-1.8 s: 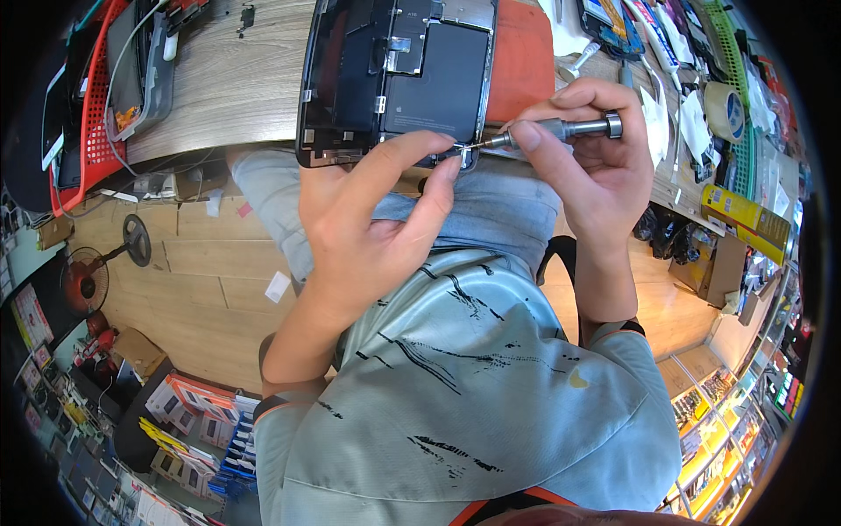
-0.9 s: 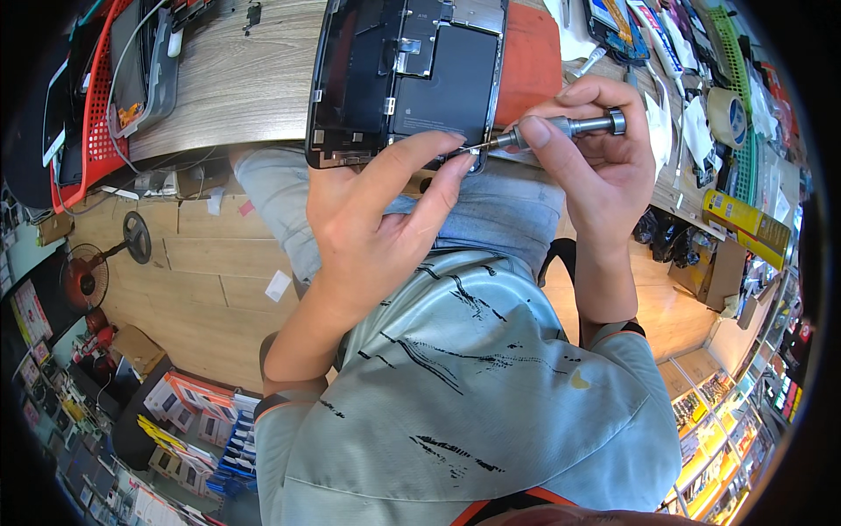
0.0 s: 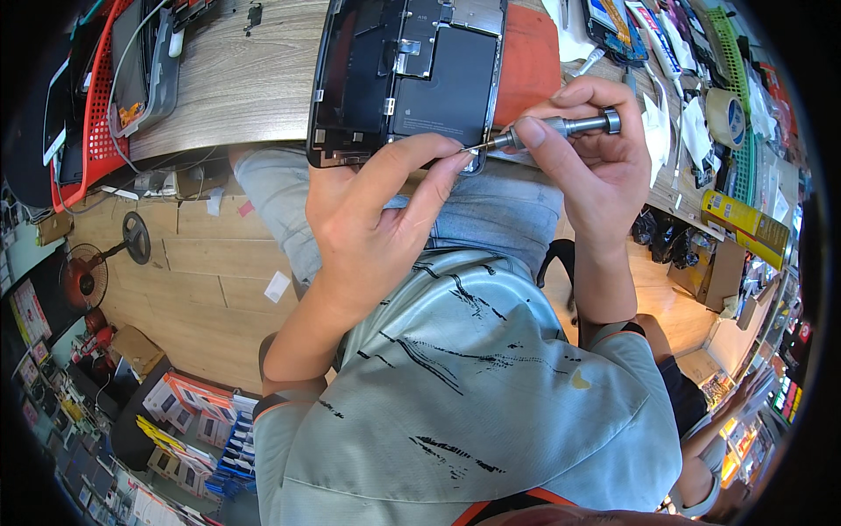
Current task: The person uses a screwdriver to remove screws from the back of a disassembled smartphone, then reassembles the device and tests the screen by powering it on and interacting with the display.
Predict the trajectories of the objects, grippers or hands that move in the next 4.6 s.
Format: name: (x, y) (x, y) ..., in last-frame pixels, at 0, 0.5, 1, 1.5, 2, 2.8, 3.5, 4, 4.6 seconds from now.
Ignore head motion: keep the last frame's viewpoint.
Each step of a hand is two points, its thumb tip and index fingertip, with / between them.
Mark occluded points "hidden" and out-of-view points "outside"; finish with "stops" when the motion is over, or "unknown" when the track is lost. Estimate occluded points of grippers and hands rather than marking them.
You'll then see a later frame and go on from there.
silver precision screwdriver: (552, 129) (552, 128) (579, 80) (524, 33) (514, 31) outside outside outside (519, 29)
left hand: (450, 160)/(443, 144) (455, 166)/(445, 137) (456, 174)/(304, 75) (401, 137)/(242, 113) (403, 141)/(255, 102) (405, 138)/(263, 101) (404, 138)/(266, 101) unknown
right hand: (521, 133)/(558, 93) (523, 131)/(560, 92) (562, 70)/(594, 40) (482, 33)/outside (473, 36)/outside (417, 21)/outside (429, 24)/outside (431, 37)/outside (480, 44)/outside

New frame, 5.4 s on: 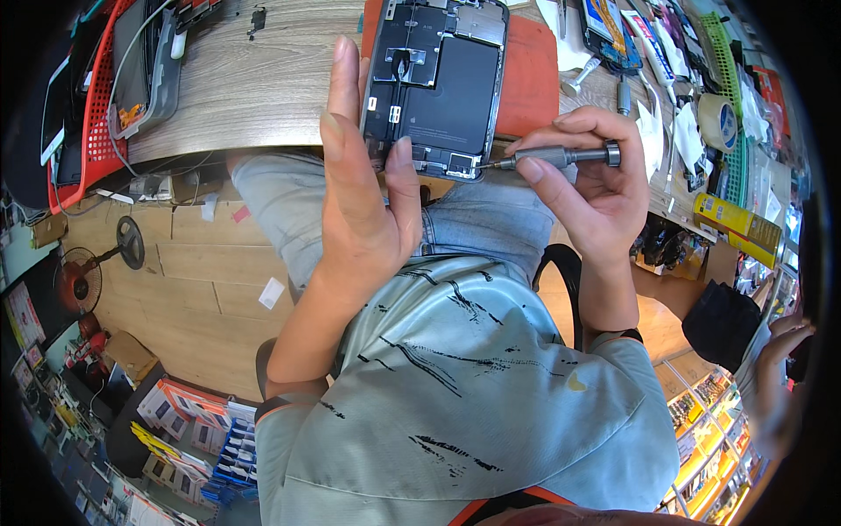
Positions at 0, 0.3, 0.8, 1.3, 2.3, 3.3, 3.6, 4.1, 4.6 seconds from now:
opened black smartphone: (434, 85) (423, 81) (420, 81) (417, 81) (416, 80) (420, 72) stops
silver precision screwdriver: (555, 158) (557, 155) (564, 79) (530, 43) (522, 37) (471, 5) (461, 6) (469, 9) (467, 2)
left hand: (399, 146)/(318, 99) (402, 156)/(303, 114) (405, 156)/(297, 118) (413, 155)/(317, 112) (417, 154)/(327, 105) (402, 154)/(320, 116) (398, 159)/(320, 116) (401, 152)/(320, 107) (405, 153)/(319, 108)
right hand: (524, 171)/(563, 120) (526, 166)/(567, 117) (536, 76)/(572, 41) (498, 46)/(537, 15) (485, 42)/(524, 4) (445, 32)/outside (456, 44)/outside (439, 40)/outside (450, 20)/outside

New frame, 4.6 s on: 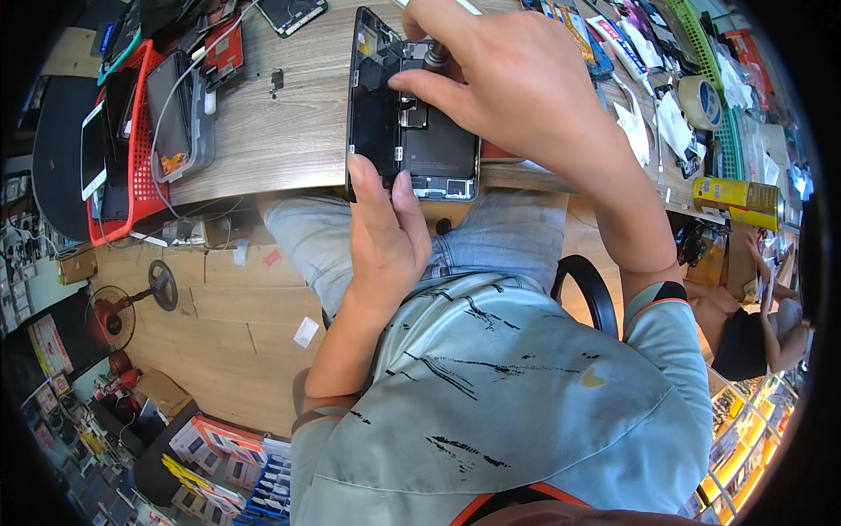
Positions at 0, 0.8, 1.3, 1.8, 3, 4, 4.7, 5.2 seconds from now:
silver precision screwdriver: (436, 55) (532, 166) (532, 166) (531, 166) (534, 152) (463, 66) (459, 66) (456, 64)
left hand: (411, 185)/(337, 154) (419, 176)/(390, 128) (417, 175)/(411, 135) (415, 174)/(420, 134) (416, 182)/(374, 134) (410, 186)/(352, 144) stops
right hand: (426, 72)/(445, 35) (502, 179)/(530, 133) unknown

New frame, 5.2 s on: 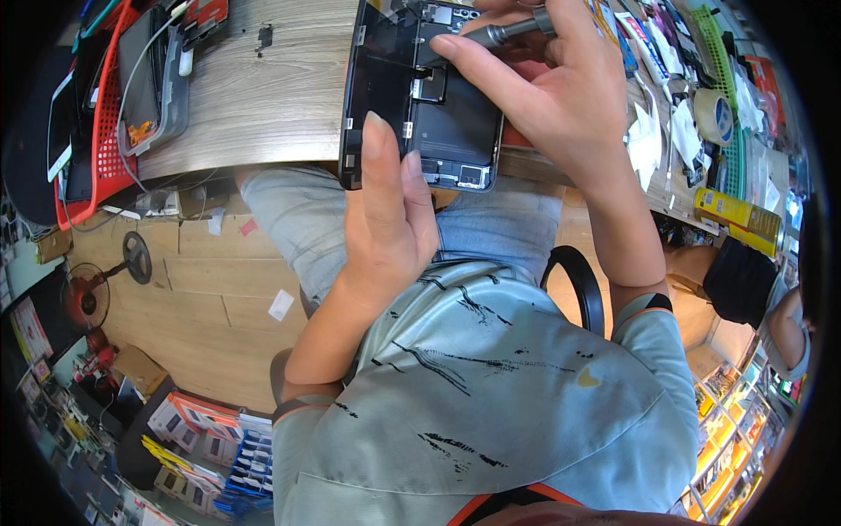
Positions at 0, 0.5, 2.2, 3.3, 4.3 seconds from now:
silver precision screwdriver: (490, 36) (492, 35) hidden outside (453, 14)
right hand: (456, 46)/(499, 8) (455, 44)/(499, 5) (434, 35)/(440, 5) (417, 22)/outside (437, 36)/outside

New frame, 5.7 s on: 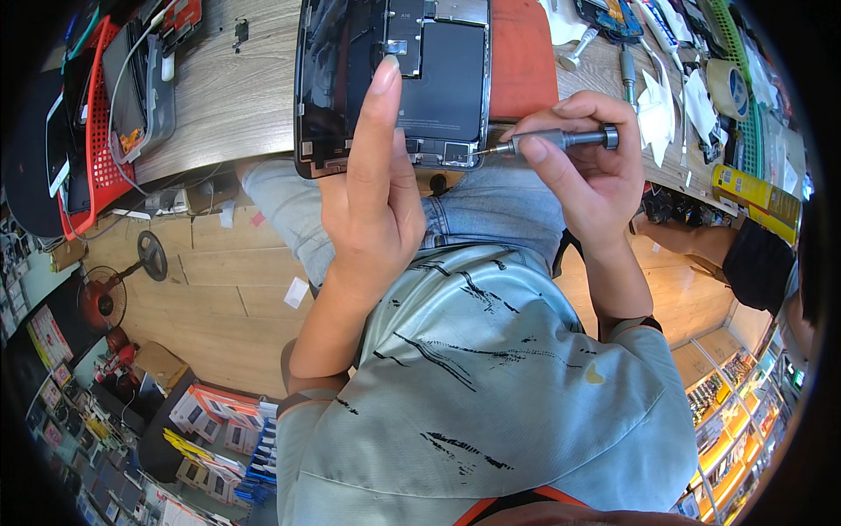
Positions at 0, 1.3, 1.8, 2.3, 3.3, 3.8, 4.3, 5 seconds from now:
opened black smartphone: (397, 79) (397, 70) (400, 71) (400, 72) (399, 72) (398, 70) (405, 64) (406, 64)
silver precision screwdriver: (552, 141) (544, 110) (538, 111) (537, 111) (538, 108) (551, 99) outside outside
left hand: (395, 132)/(371, 72) (454, 150)/(442, 116) (448, 141)/(444, 125) (447, 140)/(444, 125) (451, 142)/(441, 121) (444, 136)/(439, 117) stops
right hand: (523, 151)/(562, 107) (534, 104)/(555, 76) (526, 107)/(548, 78) (526, 106)/(549, 79) (528, 100)/(548, 75) (552, 80)/(562, 60) outside outside

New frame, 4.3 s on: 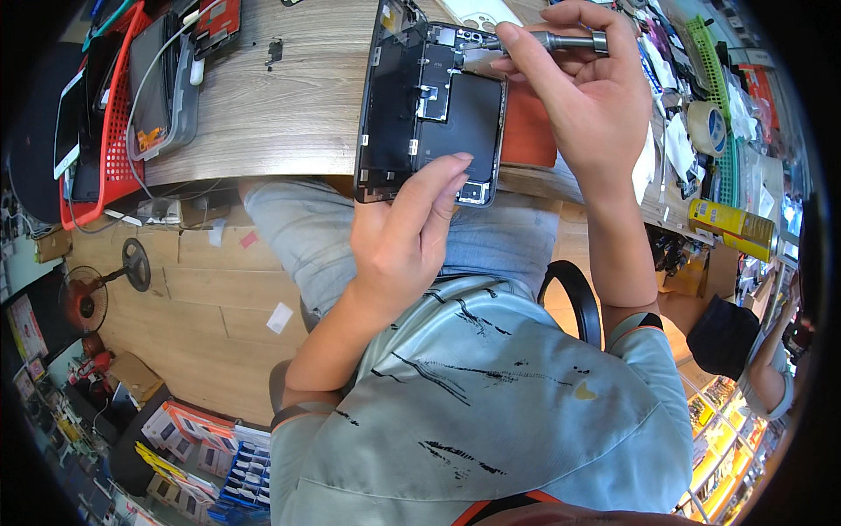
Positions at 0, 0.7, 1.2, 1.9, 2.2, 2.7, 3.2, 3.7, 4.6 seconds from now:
silver precision screwdriver: (541, 41) (525, 34) (504, 21) (480, 17) (471, 16) hidden hidden hidden hidden
right hand: (517, 35)/(555, 17) (499, 27)/(533, 11) (477, 32)/outside (461, 19)/outside (469, 19)/outside (482, 23)/outside (460, 10)/outside (454, 14)/outside (505, 44)/(537, 2)

